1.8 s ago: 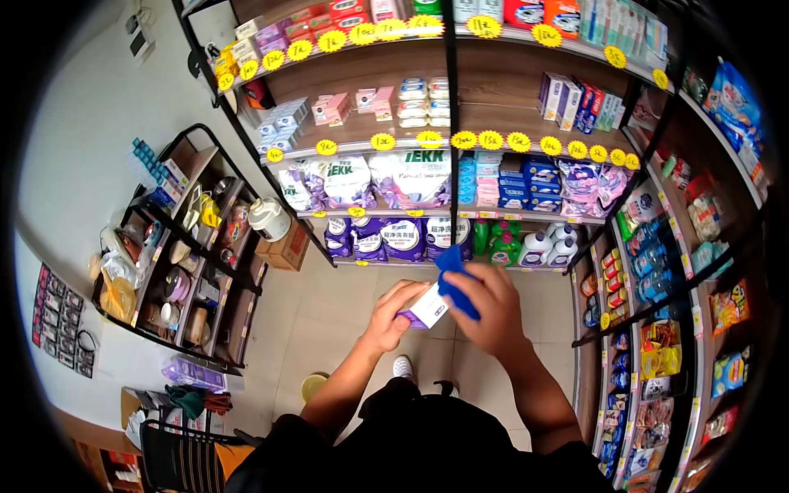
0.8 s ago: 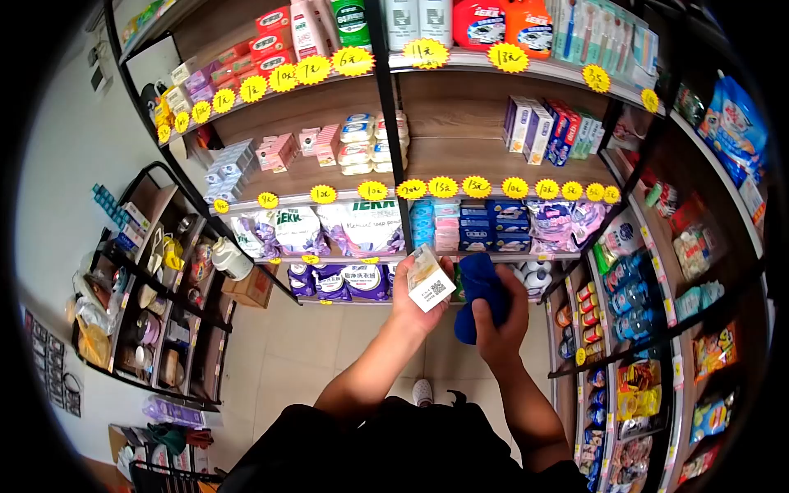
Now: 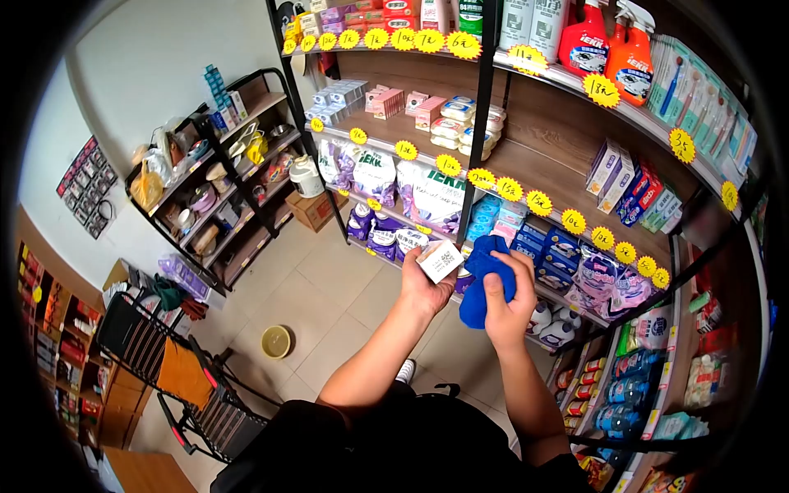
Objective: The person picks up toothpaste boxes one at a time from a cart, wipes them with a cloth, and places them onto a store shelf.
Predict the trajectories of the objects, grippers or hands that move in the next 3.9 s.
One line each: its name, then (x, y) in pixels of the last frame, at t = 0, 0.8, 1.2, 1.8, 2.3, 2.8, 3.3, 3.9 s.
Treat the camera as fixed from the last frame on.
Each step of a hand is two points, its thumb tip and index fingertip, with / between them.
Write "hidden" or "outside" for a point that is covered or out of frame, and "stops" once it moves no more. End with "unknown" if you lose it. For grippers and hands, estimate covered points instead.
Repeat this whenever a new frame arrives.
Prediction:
blue cloth: (485, 279) (493, 271) (487, 271) (489, 254) (450, 212) (499, 232) (596, 257) (610, 246)
white and purple toothpaste box: (439, 260) (444, 278) (440, 277) (435, 245) (452, 251) (491, 233) (592, 184) (603, 175)
left hand: (415, 245)/(442, 238) (421, 260)/(446, 250) (415, 260)/(443, 252) (421, 222)/(447, 230) (440, 214)/(468, 228) (490, 220)/(503, 208) (595, 185)/(593, 175) (603, 178)/(600, 165)
right hand: (487, 274)/(495, 256) (479, 282)/(490, 263) (478, 287)/(481, 267) (478, 255)/(489, 238) (452, 232)/(447, 207) (490, 242)/(499, 222) (590, 253)/(597, 247) (606, 241)/(609, 237)

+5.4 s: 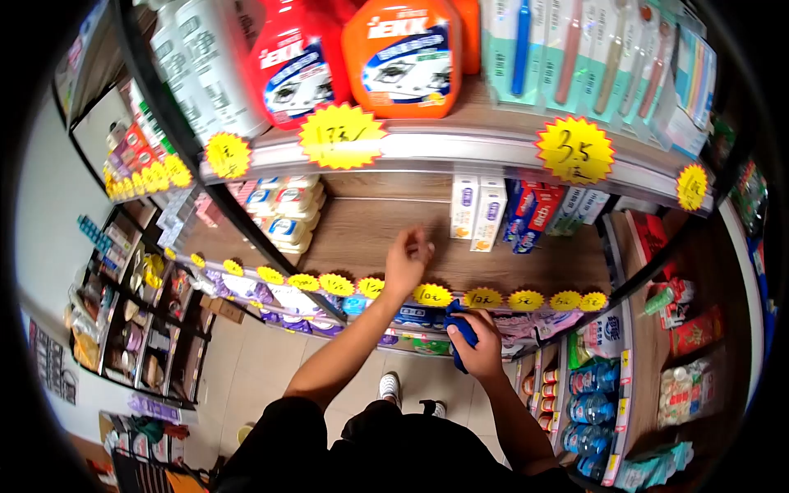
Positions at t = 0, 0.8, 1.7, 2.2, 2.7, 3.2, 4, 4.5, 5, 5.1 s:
blue cloth: (460, 335) (208, 414) (135, 347) (128, 293) (130, 255) (128, 230) (122, 223) (118, 219) (110, 243) (108, 249)
white and purple toothpaste box: hidden hidden hidden hidden (111, 226) (111, 226) (112, 225) (112, 214) (100, 240) (99, 248)
left hand: (429, 250)/(418, 226) (199, 403)/(198, 403) (129, 342)/(132, 347) (119, 292)/(122, 292) (118, 259)/(120, 259) (116, 225)/(115, 221) (116, 220)/(115, 218) (111, 218)/(106, 213) (108, 245)/(106, 235) (108, 252)/(106, 243)
right hand: (452, 328)/(457, 316) (206, 414)/(209, 400) (131, 339)/(135, 338) (128, 295)/(130, 286) (132, 241)/(130, 248) (125, 223)/(127, 227) (113, 231)/(117, 225) (116, 220)/(117, 212) (110, 248)/(108, 238) (108, 255)/(105, 244)

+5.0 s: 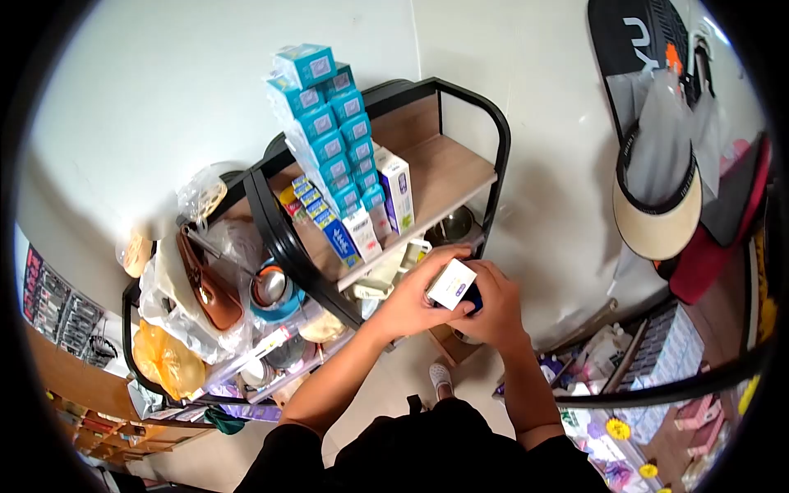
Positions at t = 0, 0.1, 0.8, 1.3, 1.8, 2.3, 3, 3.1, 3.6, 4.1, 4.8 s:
blue cloth: (471, 297) (467, 333) (551, 458) outside outside hidden hidden hidden hidden hidden hidden
white and purple toothpaste box: (451, 285) (439, 326) outside outside outside hidden hidden hidden hidden hidden hidden
left hand: (467, 311)/(467, 252) (459, 339)/(454, 290) (480, 470)/(470, 467) outside outside unknown
right hand: (450, 306)/(464, 265) (444, 339)/(458, 300) (566, 452)/(559, 429) outside outside unknown

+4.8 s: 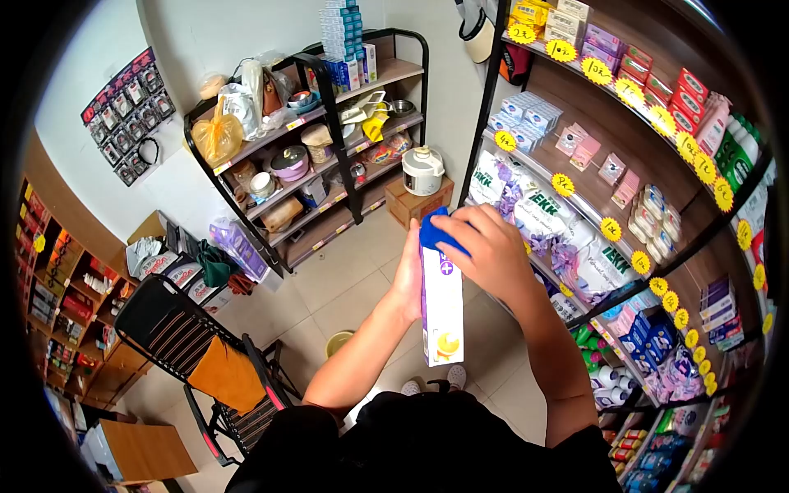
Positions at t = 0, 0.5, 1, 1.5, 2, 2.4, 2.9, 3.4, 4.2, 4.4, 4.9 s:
blue cloth: (440, 234) (476, 358) (605, 337) (614, 430) (669, 380) (646, 406) (648, 374) (698, 342) (678, 406) (683, 407) (709, 362)
white and purple toothpaste box: (441, 293) (476, 305) (547, 362) (618, 383) (643, 389) (640, 353) (658, 335) (662, 368) (686, 368) (684, 370) (678, 386)
left hand: (409, 220)/(454, 237) (457, 238)/(499, 262) (561, 297)/(581, 316) (634, 323)/(640, 341) (660, 335)/(669, 345) (655, 303)/(667, 309) (661, 304)/(671, 313) (668, 344)/(674, 342) (694, 361)/(691, 345) (692, 359)/(689, 349) (685, 368)/(687, 367)
right hand: (448, 251)/(441, 226) (474, 381)/(469, 357) (600, 341)/(616, 319) (607, 446)/(615, 433) (662, 389)/(674, 376) (634, 420)/(654, 402) (638, 386)/(653, 371) (692, 351)/(704, 335) (672, 415)/(681, 405) (675, 415)/(687, 406) (705, 368)/(714, 355)

